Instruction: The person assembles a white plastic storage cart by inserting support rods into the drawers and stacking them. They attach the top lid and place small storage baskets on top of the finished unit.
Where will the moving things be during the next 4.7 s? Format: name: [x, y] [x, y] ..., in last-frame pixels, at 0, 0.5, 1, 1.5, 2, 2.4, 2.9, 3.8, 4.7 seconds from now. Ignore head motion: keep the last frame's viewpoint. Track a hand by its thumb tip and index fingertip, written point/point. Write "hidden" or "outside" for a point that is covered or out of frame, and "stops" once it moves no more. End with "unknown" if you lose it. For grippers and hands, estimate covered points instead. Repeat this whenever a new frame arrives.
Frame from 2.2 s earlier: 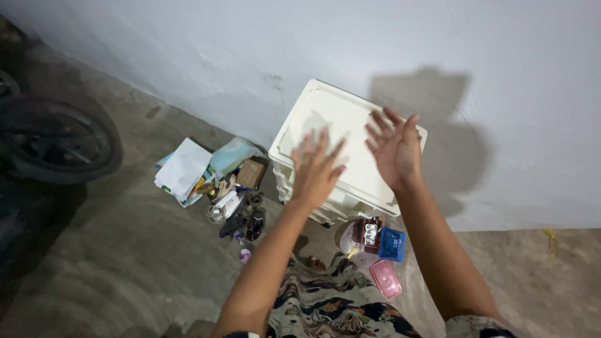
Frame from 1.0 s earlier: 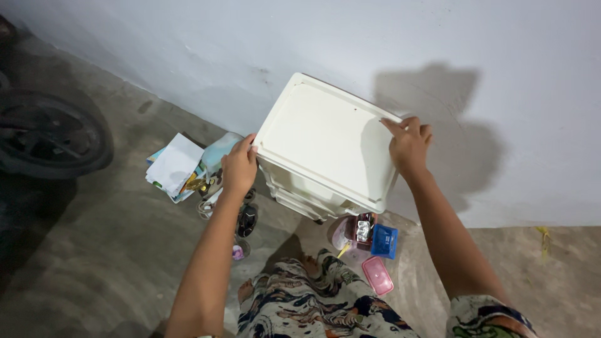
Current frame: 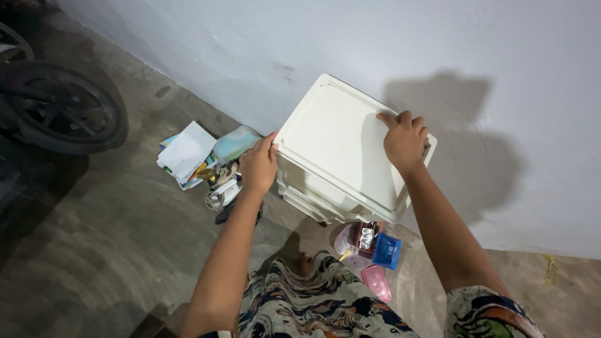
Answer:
pink container of medicine packs: [367, 238] [367, 238] [367, 238] [367, 238] [367, 238] [367, 238] [367, 238] [367, 238] [354, 228]
left hand: [276, 146]/[275, 133] [276, 146]/[268, 132] [230, 158]/[225, 142] [227, 164]/[225, 159] [138, 125]/[166, 94] [252, 190]/[251, 175] [343, 236]/[350, 235] [355, 244]/[354, 246] [344, 240]/[343, 234]
right hand: [396, 129]/[380, 118] [352, 130]/[349, 127] [272, 181]/[265, 166] [246, 171]/[257, 161] [242, 183]/[248, 172] [301, 192]/[283, 181] [442, 286]/[436, 281] [412, 278]/[407, 279] [380, 252]/[387, 253]

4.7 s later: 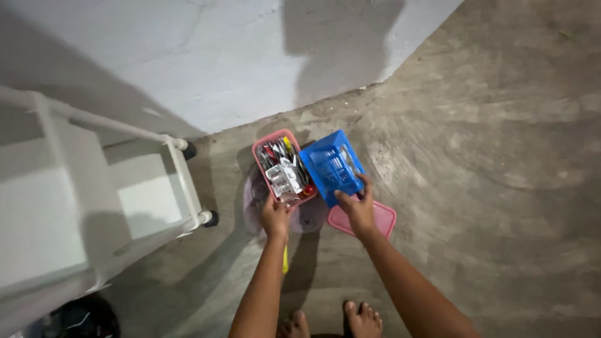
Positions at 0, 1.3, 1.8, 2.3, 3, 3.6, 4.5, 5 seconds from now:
pink container of medicine packs: [285, 170] hidden hidden hidden hidden hidden outside [309, 254]

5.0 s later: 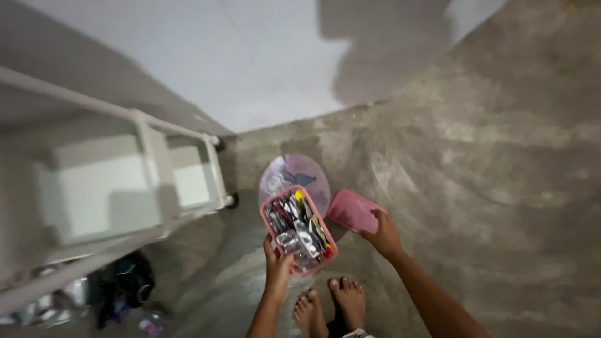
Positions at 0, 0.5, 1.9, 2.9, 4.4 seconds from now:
pink container of medicine packs: [299, 230] [301, 214] hidden hidden hidden
pink plastic lid: [355, 212] [348, 202] hidden hidden hidden
left hand: [293, 253]/[274, 232] [296, 236]/[282, 219] unknown
right hand: [360, 232]/[373, 208] [347, 228]/[357, 200] unknown

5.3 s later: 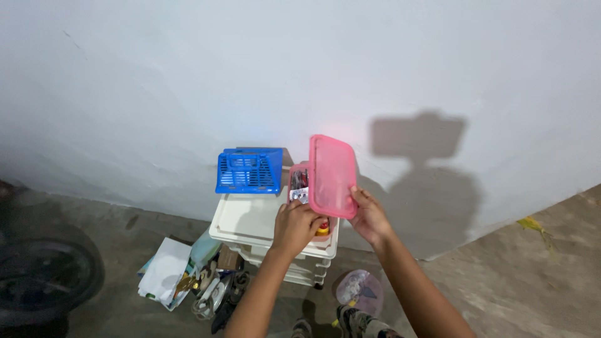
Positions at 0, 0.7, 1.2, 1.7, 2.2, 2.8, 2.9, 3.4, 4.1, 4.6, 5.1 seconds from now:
pink container of medicine packs: [302, 195] [297, 191] [309, 218] [313, 198] [316, 200] [316, 197] [316, 199] [314, 200] [318, 203] [315, 208] [313, 211]
pink plastic lid: [332, 177] [322, 190] [317, 188] [313, 194] [316, 197] [316, 194] [316, 196] [314, 197] [318, 200] [315, 206] [313, 208]
left hand: [325, 220]/[323, 215] [319, 206]/[308, 185] [293, 195]/[295, 185] [300, 203]/[286, 195] [299, 201]/[295, 208] [299, 199]/[295, 206] [299, 199]/[294, 207] [298, 203]/[295, 208] [302, 209]/[298, 202] [307, 153]/[300, 161] [303, 151]/[302, 157]
right hand: [355, 187]/[351, 188] [344, 198]/[337, 198] [338, 199]/[335, 193] [331, 205]/[339, 197] [333, 207]/[340, 209] [335, 204]/[335, 214] [335, 205]/[334, 212] [339, 190]/[334, 203] [345, 167]/[335, 179] [349, 172]/[336, 183] [346, 174]/[334, 183]

